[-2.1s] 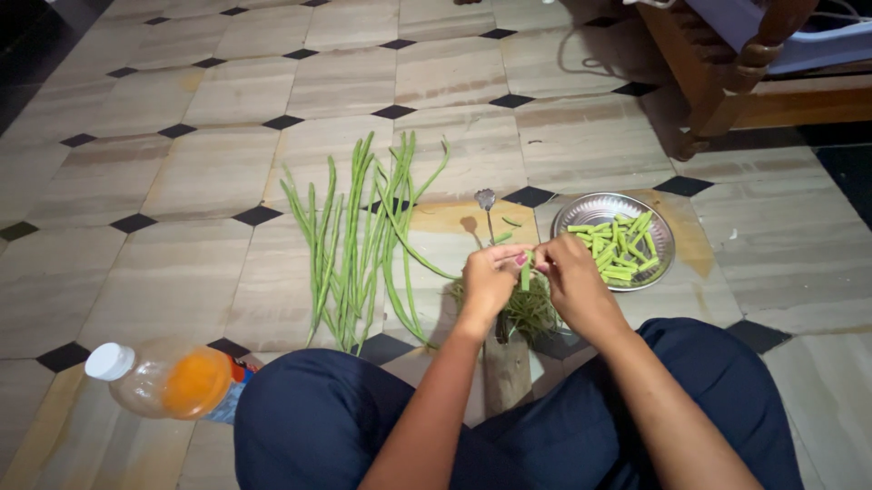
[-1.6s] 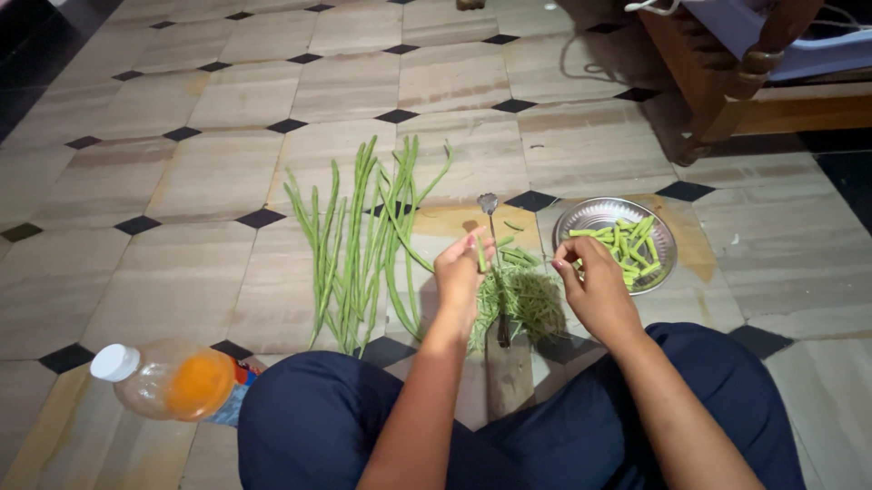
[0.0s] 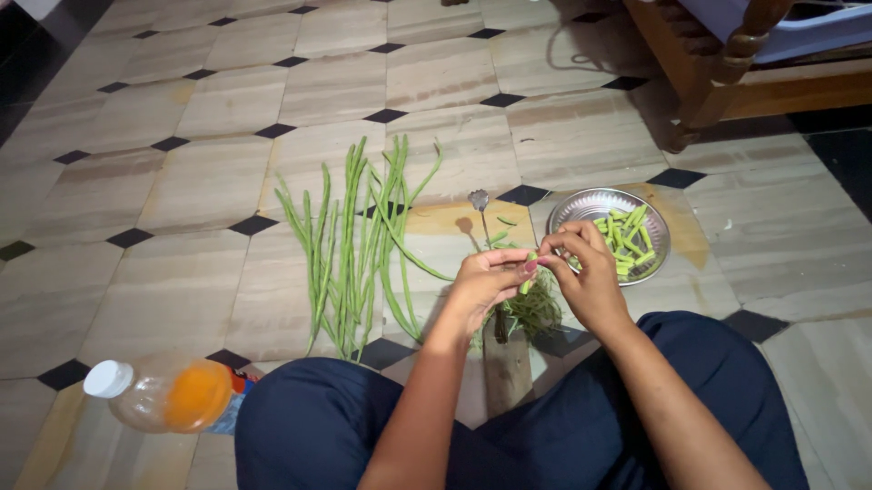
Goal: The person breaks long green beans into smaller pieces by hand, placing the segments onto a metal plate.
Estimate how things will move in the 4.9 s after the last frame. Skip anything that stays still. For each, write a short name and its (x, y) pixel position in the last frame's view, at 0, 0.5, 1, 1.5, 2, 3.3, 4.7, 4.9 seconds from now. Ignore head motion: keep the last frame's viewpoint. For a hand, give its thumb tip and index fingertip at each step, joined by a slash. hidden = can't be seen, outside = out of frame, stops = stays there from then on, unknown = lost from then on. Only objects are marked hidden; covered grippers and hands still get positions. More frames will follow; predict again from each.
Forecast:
short green bean segment: (529, 274) (531, 283) (509, 261) (499, 246) (510, 253) (522, 268) (516, 275) (517, 276)
left hand: (531, 267)/(531, 254) (531, 272)/(533, 261) (499, 249)/(500, 237) (489, 239)/(492, 226) (498, 243)/(498, 236) (525, 257)/(525, 253) (519, 264)/(527, 264) (519, 266)/(526, 267)
right hand: (541, 259)/(545, 248) (539, 263)/(539, 249) (537, 270)/(532, 260) (548, 249)/(552, 238) (527, 271)/(528, 263) (542, 258)/(552, 249) (535, 264)/(537, 253) (536, 266)/(535, 255)

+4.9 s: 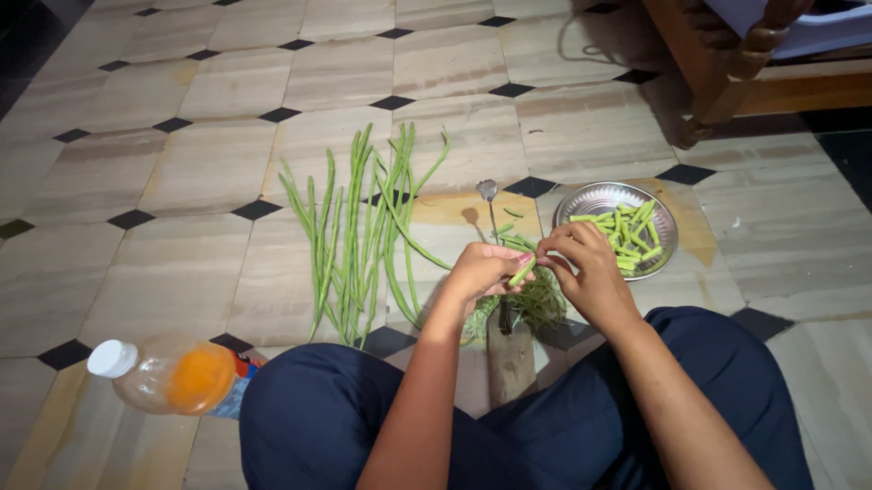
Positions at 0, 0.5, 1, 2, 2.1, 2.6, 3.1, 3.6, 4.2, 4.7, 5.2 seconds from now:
short green bean segment: (523, 271) (523, 276) (515, 260) (526, 249) (527, 249) (532, 249) (533, 250) (535, 253) (530, 260) (470, 232) (513, 253)
left hand: (525, 261)/(531, 263) (522, 267)/(532, 263) (505, 250)/(514, 247) (529, 251)/(525, 235) (531, 253)/(529, 237) (535, 253)/(533, 240) (536, 256)/(532, 243) (535, 260)/(534, 243) (526, 252)/(529, 239) (465, 225)/(468, 216) (510, 251)/(516, 238)
right hand: (543, 262)/(543, 251) (544, 270)/(536, 251) (538, 274)/(533, 259) (543, 248)/(552, 238) (544, 246)/(550, 235) (543, 247)/(548, 243) (543, 249)/(545, 246) (545, 250)/(550, 246) (541, 253)/(545, 241) (544, 251)/(552, 248) (547, 247)/(553, 237)

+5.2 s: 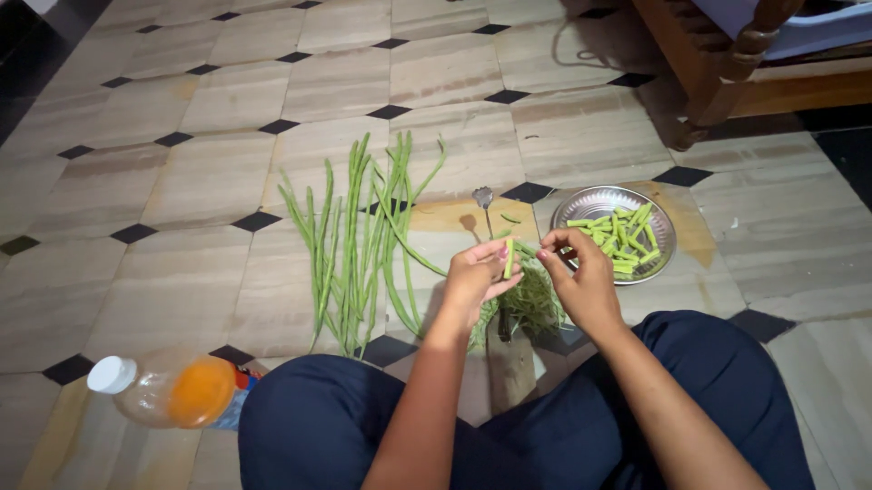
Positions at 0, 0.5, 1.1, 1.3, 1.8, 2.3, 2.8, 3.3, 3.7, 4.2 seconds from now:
short green bean segment: (508, 259) (525, 272) (526, 272) (526, 270) (460, 244) (528, 265) (529, 266) (523, 263) (506, 249) (525, 268)
left hand: (505, 256)/(511, 243) (524, 264)/(532, 259) (524, 269)/(533, 256) (520, 268)/(528, 253) (461, 241)/(457, 232) (525, 260)/(526, 247) (528, 262)/(529, 249) (517, 256)/(518, 243) (500, 242)/(508, 232) (523, 257)/(535, 254)
right hand: (540, 252)/(547, 242) (540, 257)/(545, 250) (541, 257)/(543, 250) (542, 261)/(538, 252) (536, 271)/(536, 267) (543, 255)/(548, 240) (541, 255)/(549, 250) (542, 268)/(536, 259) (535, 261)/(545, 254) (541, 254)/(546, 245)

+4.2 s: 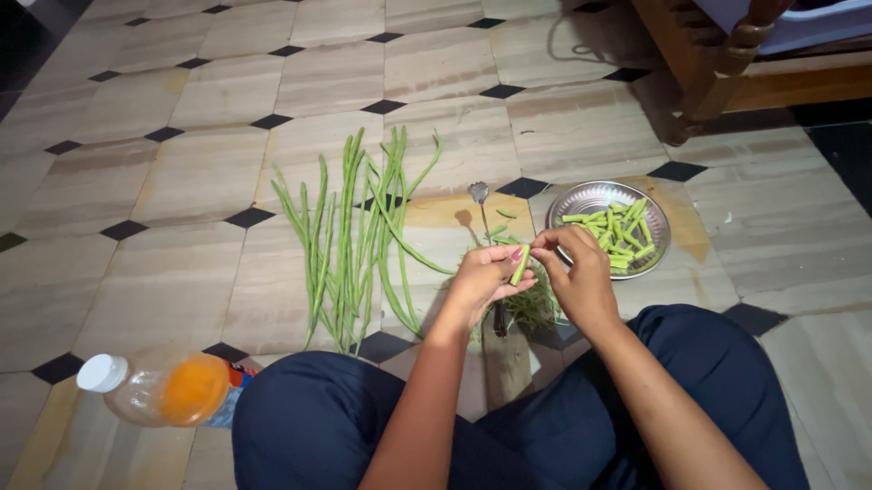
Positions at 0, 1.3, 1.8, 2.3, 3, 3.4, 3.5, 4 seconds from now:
short green bean segment: (520, 265) (514, 264) (482, 239) (503, 250) (521, 266) (520, 268) stops
left hand: (519, 254)/(530, 251) (506, 251)/(516, 245) (474, 231)/(477, 218) (497, 242)/(504, 231) (522, 255)/(528, 250) (522, 258)/(525, 253) stops
right hand: (536, 251)/(542, 242) (529, 266)/(530, 256) (538, 253)/(543, 246) (535, 250)/(535, 244) (533, 254)/(539, 244) (533, 257)/(539, 247) stops

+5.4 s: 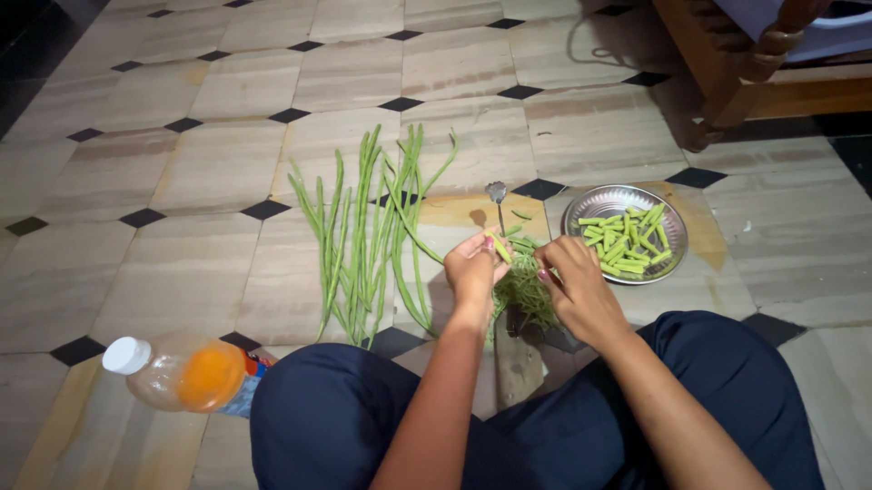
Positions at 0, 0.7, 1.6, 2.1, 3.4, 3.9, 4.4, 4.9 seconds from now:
short green bean segment: (500, 249) (516, 252) (538, 266) (536, 274) (502, 245) (534, 268) (533, 277) (482, 248)
left hand: (490, 239)/(495, 228) (512, 241)/(518, 228) (537, 257)/(543, 247) (539, 260)/(544, 254) (496, 238)/(503, 228) (535, 252)/(540, 250) (531, 261)/(537, 259) (476, 238)/(481, 229)
right hand: (540, 274)/(540, 261) (554, 257)/(555, 245) (551, 254)/(556, 245) (551, 262)/(556, 250) (547, 264)/(552, 251) (548, 258)/(554, 251) (549, 267)/(540, 251) (536, 285)/(531, 273)

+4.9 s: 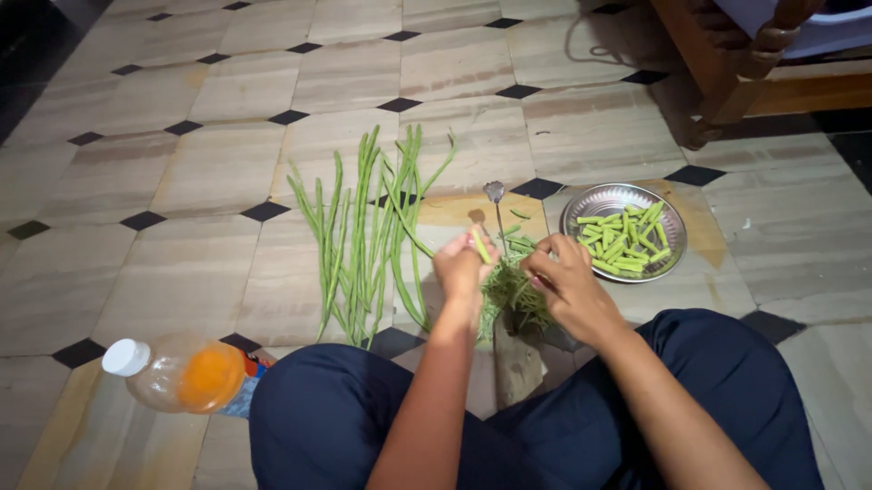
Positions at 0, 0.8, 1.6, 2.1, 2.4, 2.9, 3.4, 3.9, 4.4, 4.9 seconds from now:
short green bean segment: (481, 246) (502, 243) (520, 277) (516, 281) (516, 283) (512, 272) (511, 272) (531, 268) stops
left hand: (474, 236)/(479, 227) (527, 242)/(521, 223) (543, 251)/(549, 245) (537, 255)/(542, 245) (539, 254)/(541, 250) (520, 256)/(520, 222) (512, 247)/(521, 227) (529, 256)/(534, 233) (533, 252)/(538, 241) (537, 256)/(539, 245)
right hand: (534, 283)/(530, 271) (564, 247)/(558, 240) (557, 253)/(557, 247) (549, 252)/(547, 246) (547, 252)/(545, 246) (571, 240)/(563, 241) (570, 240)/(559, 251) (547, 253)/(549, 238) (549, 252)/(553, 241) (551, 258)/(557, 247)

